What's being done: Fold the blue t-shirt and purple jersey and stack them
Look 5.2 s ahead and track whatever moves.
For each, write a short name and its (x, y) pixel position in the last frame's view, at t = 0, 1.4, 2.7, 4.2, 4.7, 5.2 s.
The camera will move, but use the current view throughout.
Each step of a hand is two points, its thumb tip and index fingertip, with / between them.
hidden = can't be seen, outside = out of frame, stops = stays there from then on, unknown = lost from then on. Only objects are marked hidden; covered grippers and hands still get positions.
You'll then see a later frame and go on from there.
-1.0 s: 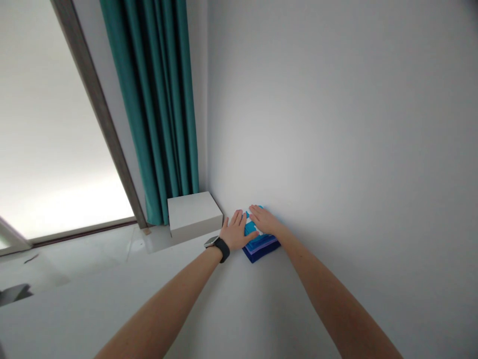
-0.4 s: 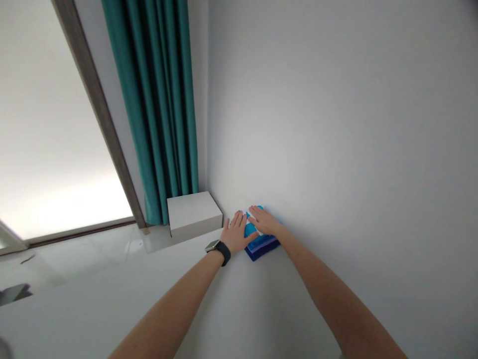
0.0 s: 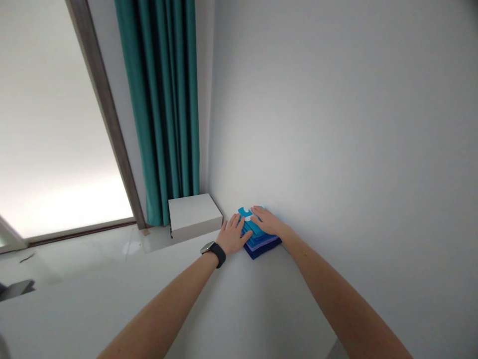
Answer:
left hand: (251, 232)/(245, 219) (112, 313)/(121, 289) outside unknown
right hand: (250, 218)/(250, 210) (158, 299)/(165, 272) (70, 349)/(81, 319) unknown

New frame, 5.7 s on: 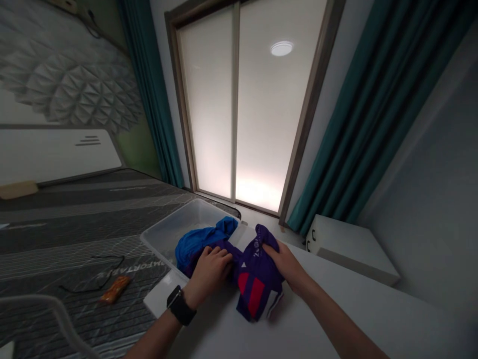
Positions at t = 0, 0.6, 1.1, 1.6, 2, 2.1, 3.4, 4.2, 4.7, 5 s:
purple jersey with pink striped sleeve: (248, 269) (319, 325) (324, 325) (312, 331) (325, 317) (328, 319) (308, 305) (298, 292) (293, 281) (297, 282)
left hand: (231, 264)/(232, 268) (314, 302)/(324, 298) (295, 291)/(299, 296) unknown
right hand: (263, 243)/(258, 237) (353, 313)/(346, 295) (386, 329)/(388, 302) (394, 347)/(369, 318) (398, 336)/(388, 310) (380, 333)/(372, 305) (377, 333)/(369, 332) (381, 339)/(361, 302) (355, 342)/(338, 329) (349, 343)/(335, 320)

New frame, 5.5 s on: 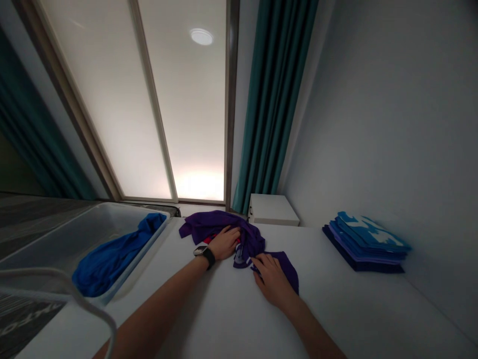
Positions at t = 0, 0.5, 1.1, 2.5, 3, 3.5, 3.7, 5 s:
purple jersey with pink striped sleeve: (239, 239) (266, 237) (236, 230) (247, 241) (251, 245) (250, 239) (248, 236) (245, 240)
left hand: (237, 241)/(242, 239) (245, 229)/(247, 230) (193, 228)/(199, 227) (202, 243)/(206, 243) (214, 258)/(219, 253) (209, 246)/(211, 248) (210, 242)/(211, 246) (203, 253)/(210, 247)
right hand: (258, 271)/(250, 261) (280, 258)/(276, 247) (288, 249)/(287, 250) (281, 262)/(271, 256) (280, 274)/(267, 259) (281, 260)/(272, 248) (279, 254)/(270, 242) (273, 258)/(270, 257)

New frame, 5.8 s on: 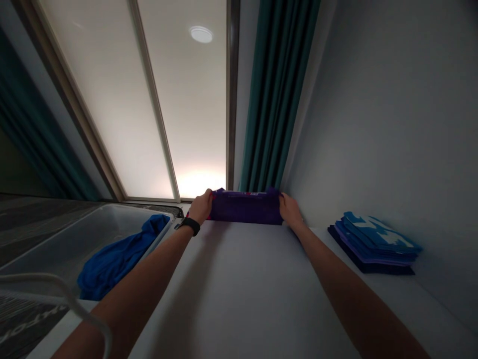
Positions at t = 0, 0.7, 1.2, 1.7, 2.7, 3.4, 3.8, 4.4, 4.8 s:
purple jersey with pink striped sleeve: (245, 207) (243, 238) (244, 251) (242, 248) (245, 268) (240, 271) (240, 274) (249, 282) (252, 285)
left hand: (212, 199)/(213, 199) (208, 256)/(214, 247) (208, 261)/(217, 250) (225, 270)/(228, 249) (225, 262)/(228, 246) (219, 267)/(219, 249) (217, 266)/(218, 248) (224, 275)/(223, 254) (220, 272)/(222, 254)
right hand: (277, 199)/(272, 201) (280, 265)/(270, 254) (284, 264)/(269, 259) (259, 263)/(259, 246) (267, 269)/(264, 252) (260, 273)/(258, 254) (274, 263)/(270, 248) (280, 270)/(282, 257) (231, 261)/(226, 252)

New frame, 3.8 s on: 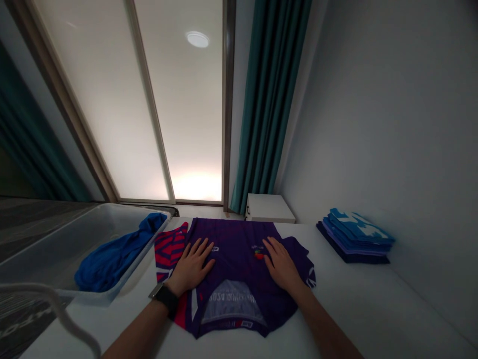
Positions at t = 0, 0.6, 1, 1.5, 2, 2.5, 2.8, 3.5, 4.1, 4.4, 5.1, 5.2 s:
purple jersey with pink striped sleeve: (235, 267) (243, 274) (245, 277) (242, 270) (243, 269) (242, 268) (241, 269) (243, 267) (241, 269) stops
left hand: (213, 261)/(214, 244) (219, 268)/(218, 250) (216, 265)/(218, 249) (198, 245)/(202, 238) (208, 220)/(203, 220) (196, 213)/(193, 213) (195, 223)/(196, 220) (182, 238)/(182, 238) (206, 226)/(201, 218) (205, 226)/(200, 218) (207, 225)/(204, 217) (213, 226)/(211, 217)
right hand: (266, 256)/(263, 243) (272, 263)/(273, 251) (226, 255)/(221, 248) (216, 249)/(210, 244) (216, 249)/(209, 244) (215, 249)/(209, 243) (213, 249)/(212, 239) (224, 241)/(224, 229) unknown

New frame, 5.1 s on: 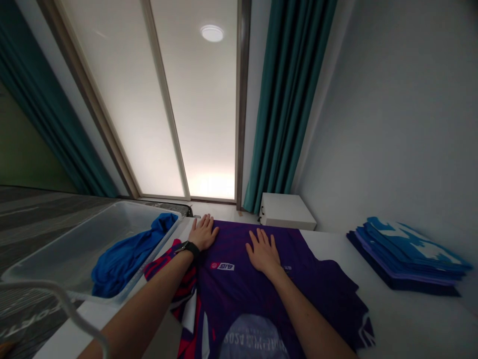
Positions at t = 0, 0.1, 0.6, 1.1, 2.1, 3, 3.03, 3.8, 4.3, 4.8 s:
right hand: (248, 243)/(252, 231) (248, 243)/(252, 231) (254, 242)/(256, 231) (274, 247)/(275, 235) (301, 231)/(306, 235) (308, 230)/(303, 225) (309, 230)/(304, 226) (319, 256)/(315, 247) stops

